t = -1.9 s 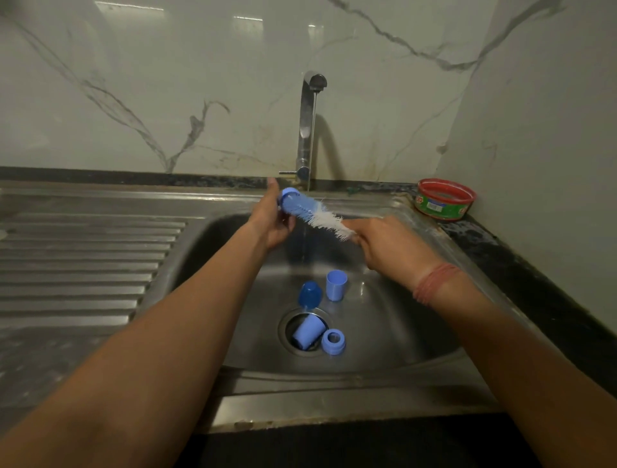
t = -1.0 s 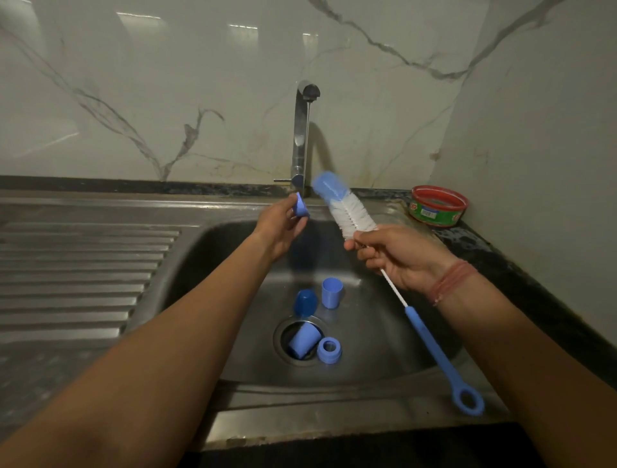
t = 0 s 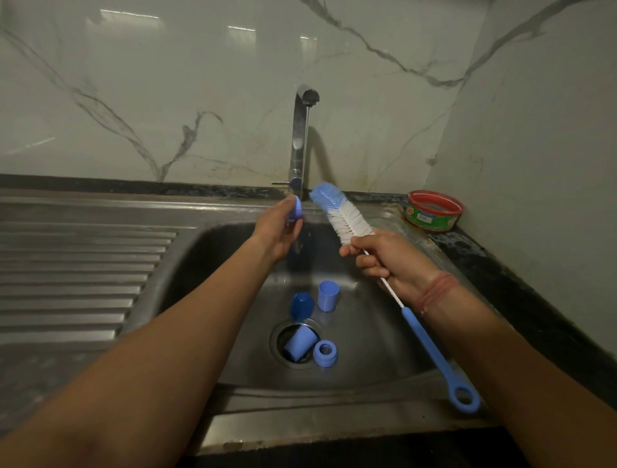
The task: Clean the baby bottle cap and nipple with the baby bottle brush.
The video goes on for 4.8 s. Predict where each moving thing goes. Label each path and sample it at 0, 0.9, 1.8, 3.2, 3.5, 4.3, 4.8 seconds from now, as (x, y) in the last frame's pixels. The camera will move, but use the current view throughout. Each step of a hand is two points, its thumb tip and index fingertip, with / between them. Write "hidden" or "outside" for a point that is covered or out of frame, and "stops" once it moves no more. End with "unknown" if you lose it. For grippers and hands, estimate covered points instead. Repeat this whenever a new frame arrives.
blue bottle collar ring: (296, 207) (296, 201) (297, 203) (296, 199) (305, 205) (297, 283) (311, 231)
left hand: (296, 199)/(298, 202) (288, 194)/(301, 204) (285, 186)/(305, 200) (288, 191)/(302, 199) (305, 201)/(306, 198) (327, 254)/(315, 271) (317, 237)/(315, 230)

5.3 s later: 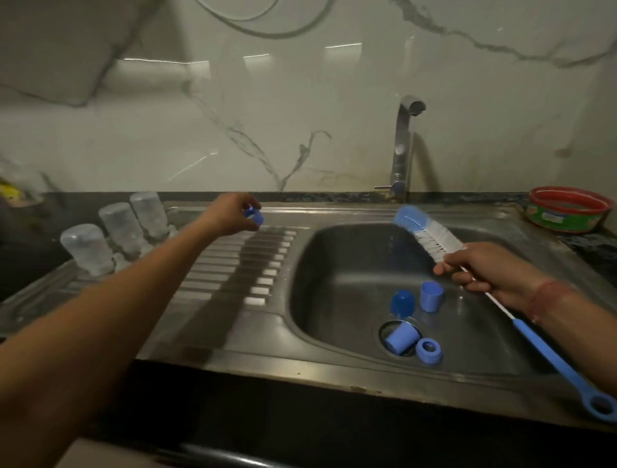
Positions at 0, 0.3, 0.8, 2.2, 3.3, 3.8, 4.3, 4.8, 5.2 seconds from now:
blue and white bottle brush: (491, 298) (462, 296) (451, 299) (509, 313) (422, 284) (417, 276) (437, 278) (432, 299) (462, 275)
blue bottle collar ring: (254, 216) (178, 233) (175, 251) (196, 244) stops
blue bottle collar ring: (429, 351) (429, 351) (429, 351) hidden hidden (399, 220) (400, 226) (396, 224) (388, 223)
left hand: (251, 228)/(253, 208) (179, 241)/(185, 226) (175, 255)/(181, 239) (429, 362)/(442, 340) (385, 269)/(381, 261) (396, 218)/(406, 223) (394, 222)/(417, 219) (392, 217)/(413, 216) (382, 217)/(404, 212)
right hand: (444, 261)/(435, 263) (421, 272)/(417, 282) (412, 279)/(410, 294) (462, 288)/(454, 293) (393, 280)/(390, 281) (399, 262)/(393, 262) (412, 264)/(407, 263) (413, 289)/(410, 290) (418, 257)/(403, 255)

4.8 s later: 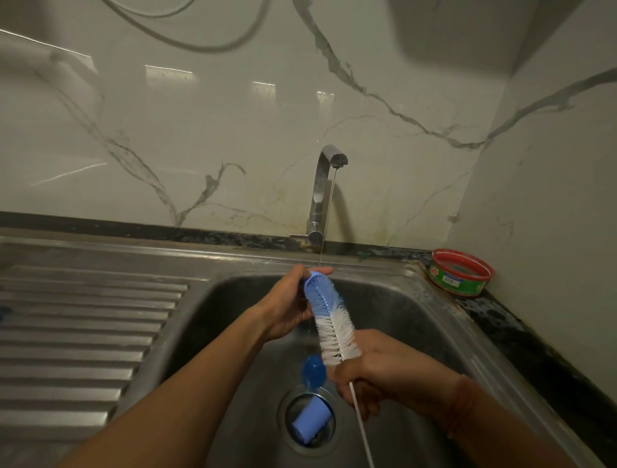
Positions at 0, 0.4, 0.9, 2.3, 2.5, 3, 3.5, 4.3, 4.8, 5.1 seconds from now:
blue and white bottle brush: (354, 394) (388, 366) (393, 367) (390, 372) (388, 373) (385, 385) (393, 394) (394, 379) (383, 389) (398, 382)
blue bottle collar ring: (314, 284) (305, 282) (312, 275) (343, 284) (344, 283) (317, 278) (276, 274) (336, 273) (314, 260) (350, 283)
left hand: (310, 274)/(332, 274) (300, 274)/(323, 268) (308, 266)/(325, 255) (348, 275)/(361, 291) (350, 273)/(365, 292) (310, 254)/(327, 273) (272, 254)/(284, 263) (342, 277)/(339, 254) (302, 244)/(317, 251) (352, 274)/(349, 272)
right hand: (333, 383)/(328, 378) (339, 341)/(322, 334) (342, 329)/(324, 327) (347, 323)/(337, 325) (347, 323)/(339, 321) (335, 334)/(320, 330) (335, 336)/(320, 335) (359, 310)/(354, 317) (346, 325)/(346, 334) (366, 309)/(363, 319)

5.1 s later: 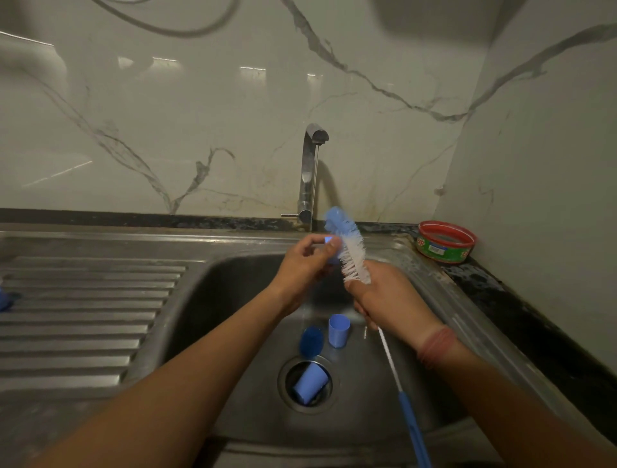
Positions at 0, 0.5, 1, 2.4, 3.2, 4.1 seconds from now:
blue and white bottle brush: (383, 338) (381, 343) (386, 336) (384, 333) (370, 344) (371, 349)
blue bottle collar ring: (332, 248) (300, 237) (324, 242) (339, 247) (308, 242) (294, 248)
left hand: (338, 244)/(337, 245) (310, 229)/(317, 229) (331, 246)/(327, 229) (331, 238)/(341, 232) (317, 238)/(315, 235) (313, 248)/(314, 243)
right hand: (351, 275)/(349, 285) (339, 281)/(338, 288) (347, 268)/(346, 281) (354, 262)/(350, 266) (335, 281)/(335, 290) (326, 288)/(323, 296)

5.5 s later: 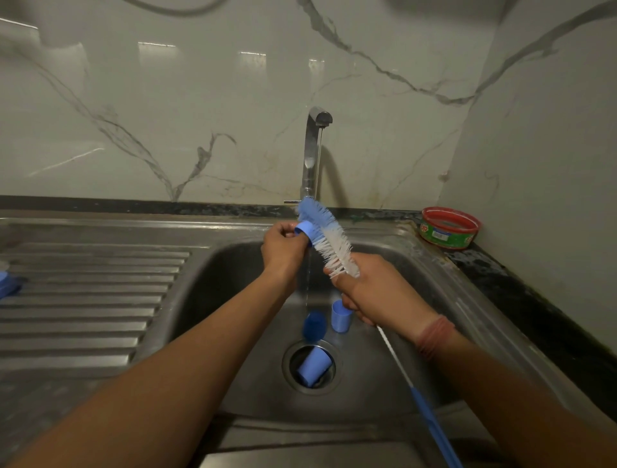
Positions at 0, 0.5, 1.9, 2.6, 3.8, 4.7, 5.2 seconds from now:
blue and white bottle brush: (382, 332) (390, 331) (394, 332) (391, 334) (394, 333) (381, 336) (377, 337)
blue bottle collar ring: (306, 231) (316, 243) (335, 254) (323, 245) (335, 249) (304, 229) (301, 229)
left hand: (306, 230)/(302, 229) (311, 232)/(316, 229) (330, 248)/(336, 240) (316, 244)/(316, 244) (326, 243)/(330, 252) (302, 234)/(312, 238) (301, 235)/(311, 240)
right hand: (334, 268)/(333, 279) (340, 266)/(337, 273) (354, 264)/(346, 267) (346, 269)/(343, 274) (351, 264)/(345, 269) (338, 270)/(338, 278) (337, 272)/(335, 283)

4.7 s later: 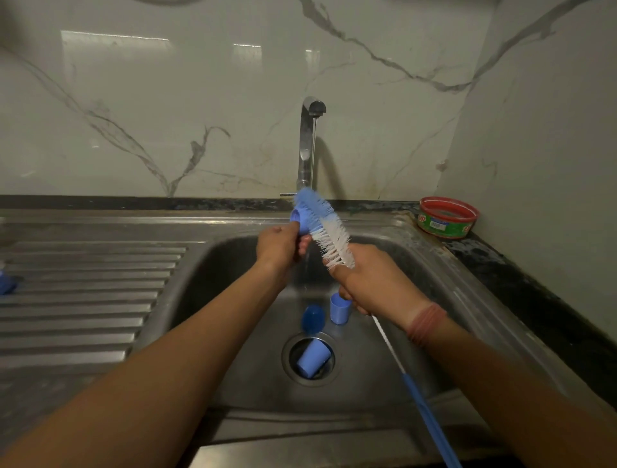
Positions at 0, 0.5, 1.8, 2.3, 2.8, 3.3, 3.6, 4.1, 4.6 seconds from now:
blue and white bottle brush: (378, 326) (374, 327) (386, 325) (396, 321) (395, 326) (387, 328) (390, 325) (392, 323) (392, 330)
blue bottle collar ring: (300, 221) (297, 222) (283, 223) (279, 213) (285, 216) (313, 222) (333, 222) (334, 224) (302, 233)
left hand: (298, 226)/(308, 230) (297, 227)/(307, 232) (293, 223)/(293, 216) (274, 203)/(292, 209) (280, 201)/(300, 204) (309, 206)/(324, 216) (333, 213)/(345, 220) (331, 215)/(339, 222) (294, 217)/(305, 230)
right hand: (334, 262)/(335, 270) (333, 263)/(331, 274) (331, 268)/(332, 275) (333, 274)/(333, 280) (329, 278)/(325, 281) (335, 267)/(334, 277) (339, 259)/(336, 268) (338, 256)/(337, 268) (333, 286)/(329, 287)

